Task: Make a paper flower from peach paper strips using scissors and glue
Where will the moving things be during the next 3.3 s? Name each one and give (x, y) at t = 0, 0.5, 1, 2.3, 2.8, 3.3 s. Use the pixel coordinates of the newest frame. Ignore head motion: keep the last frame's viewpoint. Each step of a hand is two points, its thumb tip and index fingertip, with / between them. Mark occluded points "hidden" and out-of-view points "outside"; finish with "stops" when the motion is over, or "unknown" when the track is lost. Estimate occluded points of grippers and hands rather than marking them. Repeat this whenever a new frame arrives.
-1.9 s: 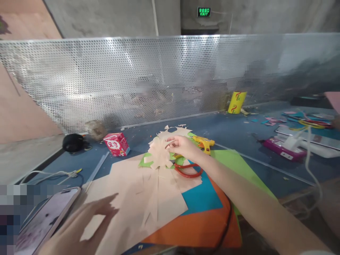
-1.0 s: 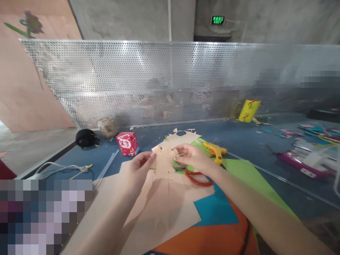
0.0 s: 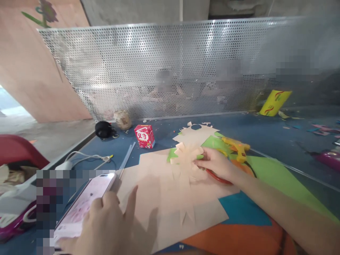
peach paper flower with green leaves: (186, 159) (188, 153) (200, 136) (195, 149) (200, 145) (196, 152)
right hand: (192, 162)/(197, 160) (195, 160)/(198, 157) (205, 143)/(208, 140) (204, 159)/(202, 152) (211, 156)/(205, 150) (209, 164)/(199, 154)

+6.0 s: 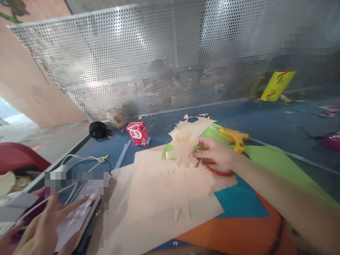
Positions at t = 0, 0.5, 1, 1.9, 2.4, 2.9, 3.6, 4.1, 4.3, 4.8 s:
peach paper flower with green leaves: (183, 149) (183, 148) (181, 150) (186, 155) (188, 157) (189, 159) (190, 157) (188, 157) (188, 157) (185, 157)
right hand: (191, 157)/(193, 151) (192, 157)/(192, 150) (190, 159)/(189, 152) (190, 148)/(195, 151) (186, 155)/(189, 155) (186, 157)/(189, 156) (189, 156)/(187, 156) (186, 157)/(186, 157) (187, 155)/(187, 157) (188, 153)/(189, 160)

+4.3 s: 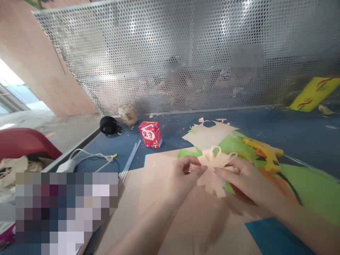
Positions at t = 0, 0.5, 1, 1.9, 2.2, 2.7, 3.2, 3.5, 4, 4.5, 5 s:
peach paper flower with green leaves: (214, 171) (209, 170) (206, 166) (209, 163) (211, 170) (207, 170) (207, 169) (206, 164) (205, 161) (204, 157) (201, 152)
left hand: (208, 166)/(203, 167) (197, 158)/(196, 159) (187, 150)/(194, 154) (198, 167)/(200, 159) (200, 173)/(203, 167) (198, 158)/(198, 166) (197, 157)/(198, 163) (193, 154)/(196, 160) (197, 157)/(196, 160) (193, 158)/(193, 157) (190, 156)/(190, 158)
right hand: (212, 168)/(211, 169) (213, 166)/(213, 174) (213, 165)/(215, 177) (217, 160)/(218, 171) (216, 162)/(219, 171) (213, 167)/(211, 162) (214, 166)/(216, 167) (213, 167)/(212, 162) (213, 167)/(211, 155) (215, 163)/(215, 148) (216, 165)/(211, 147)

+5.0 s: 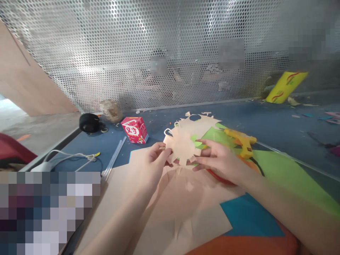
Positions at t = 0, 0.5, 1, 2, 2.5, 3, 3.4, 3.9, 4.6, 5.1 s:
peach paper flower with green leaves: (182, 145) (184, 144) (184, 144) (182, 154) (183, 152) stops
left hand: (171, 149)/(171, 152) (180, 151)/(175, 149) (181, 153)/(174, 150) (182, 162)/(181, 163) (182, 158)/(180, 164) (179, 156)/(182, 160) (181, 158)/(184, 161) (183, 156)/(183, 159) (177, 157)/(178, 156) (176, 156)/(177, 154)
right hand: (195, 156)/(192, 140) (195, 152)/(194, 151) (195, 156)/(196, 150) (195, 157)/(196, 157) (194, 158)/(196, 162) (195, 155)/(196, 157) (195, 154)/(193, 155) (193, 159)/(200, 164) (193, 160)/(190, 160) (193, 157)/(196, 162)

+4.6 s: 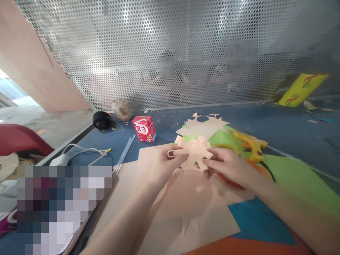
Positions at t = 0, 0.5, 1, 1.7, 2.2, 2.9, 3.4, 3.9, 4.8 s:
peach paper flower with green leaves: (193, 152) (192, 150) (192, 149) (194, 148) (195, 150) (194, 146) (177, 136) (167, 134) (176, 134)
peach paper strip with notched end: (189, 211) (189, 211) (189, 211) (189, 211) (189, 211) (189, 211) (189, 211) (187, 217) (201, 170)
left hand: (185, 155)/(186, 154) (184, 155)/(185, 153) (182, 153)/(184, 153) (186, 154)/(187, 155) (187, 154)/(188, 155) (187, 152)/(187, 153) (180, 147)/(174, 142) (172, 143)/(167, 140) (178, 145)/(175, 139)
right hand: (201, 159)/(198, 159) (201, 157)/(204, 162) (204, 152)/(211, 162) (201, 156)/(202, 164) (200, 158)/(202, 164) (199, 162)/(202, 166) (204, 156)/(201, 156) (185, 207)/(179, 180) (199, 171)/(192, 141)

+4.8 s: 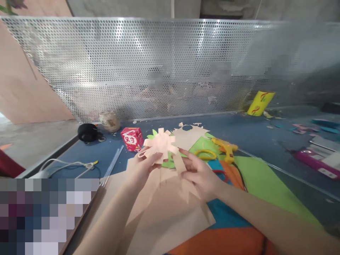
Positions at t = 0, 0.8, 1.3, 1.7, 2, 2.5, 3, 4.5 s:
peach paper flower with green leaves: (161, 144) (172, 148) (176, 154) (173, 157) (173, 160) (173, 160) (174, 164) (176, 164)
peach paper strip with notched end: (182, 174) (182, 188) (186, 193) (187, 198) (187, 202) (186, 202) (186, 212) (185, 213)
left hand: (163, 153)/(161, 148) (170, 157)/(168, 151) (149, 154)/(139, 169) unknown
right hand: (181, 175)/(176, 149) (176, 163)/(170, 161) (178, 160)/(179, 167) (178, 165)/(180, 173) (177, 167)/(178, 174) (176, 168)/(180, 178) (179, 166)/(179, 176) (182, 166)/(186, 181)

